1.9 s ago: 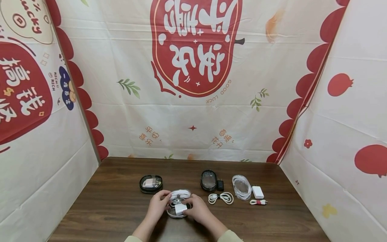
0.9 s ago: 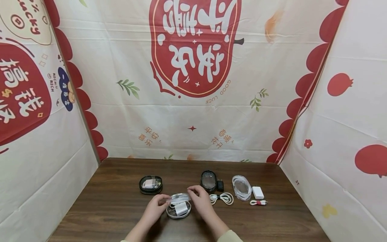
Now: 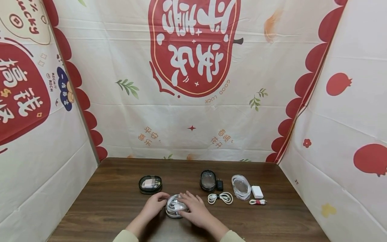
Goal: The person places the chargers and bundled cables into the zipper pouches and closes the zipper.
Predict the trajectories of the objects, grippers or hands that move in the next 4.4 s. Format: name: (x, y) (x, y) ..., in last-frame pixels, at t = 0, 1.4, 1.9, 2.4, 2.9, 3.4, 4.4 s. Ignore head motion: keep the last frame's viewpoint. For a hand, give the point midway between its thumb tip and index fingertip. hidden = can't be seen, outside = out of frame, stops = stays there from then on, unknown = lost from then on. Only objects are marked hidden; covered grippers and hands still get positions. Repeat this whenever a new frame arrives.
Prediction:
left hand: (175, 199) (176, 201) (174, 202) (174, 202) (172, 206) (171, 210) (174, 206)
right hand: (183, 205) (182, 212) stops

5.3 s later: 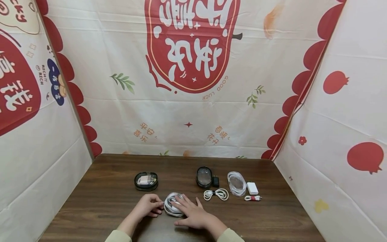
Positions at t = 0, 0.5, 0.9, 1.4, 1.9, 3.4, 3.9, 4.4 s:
left hand: (169, 204) (169, 208) (170, 212) (172, 209) (177, 207) (180, 214) (177, 210) (175, 203)

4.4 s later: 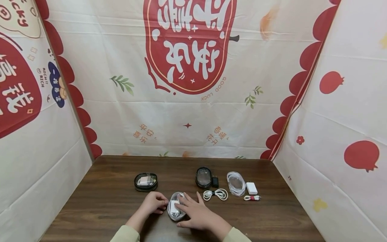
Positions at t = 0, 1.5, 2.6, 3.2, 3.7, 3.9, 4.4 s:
left hand: (174, 203) (172, 205) (172, 212) (171, 213) (174, 207) stops

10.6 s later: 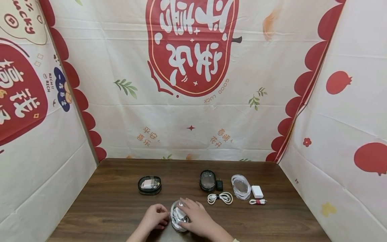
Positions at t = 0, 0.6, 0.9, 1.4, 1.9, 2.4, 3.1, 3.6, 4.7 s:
white-rimmed clear zipper pouch: (180, 215) (181, 216) (180, 215) (182, 212) (182, 210) (182, 204) (180, 195) (179, 188) (179, 185)
white charger: (181, 212) (182, 212) (182, 211) (185, 210) (186, 208) (186, 204) (183, 196) (182, 190) (181, 187)
left hand: (175, 215) (180, 225) (179, 222) (179, 217) (178, 207) (177, 202) (176, 197) (177, 190) (180, 188)
right hand: (184, 215) (189, 208) (191, 210) (196, 207) (192, 206) (193, 203) (190, 195) (190, 189) (195, 187)

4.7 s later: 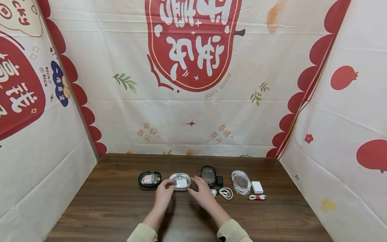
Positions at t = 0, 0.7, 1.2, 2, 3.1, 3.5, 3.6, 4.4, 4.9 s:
black-rimmed clear zipper pouch: (208, 176) (208, 176) (208, 176) (204, 178) (192, 194) (188, 201) (188, 201) (186, 205) (186, 205)
left hand: (180, 184) (204, 187) (211, 184) (206, 182) (194, 197) (187, 198) (186, 198) stops
right hand: (195, 183) (219, 180) (219, 180) (213, 183) (203, 197) (203, 203) (202, 206) (197, 217) (216, 202)

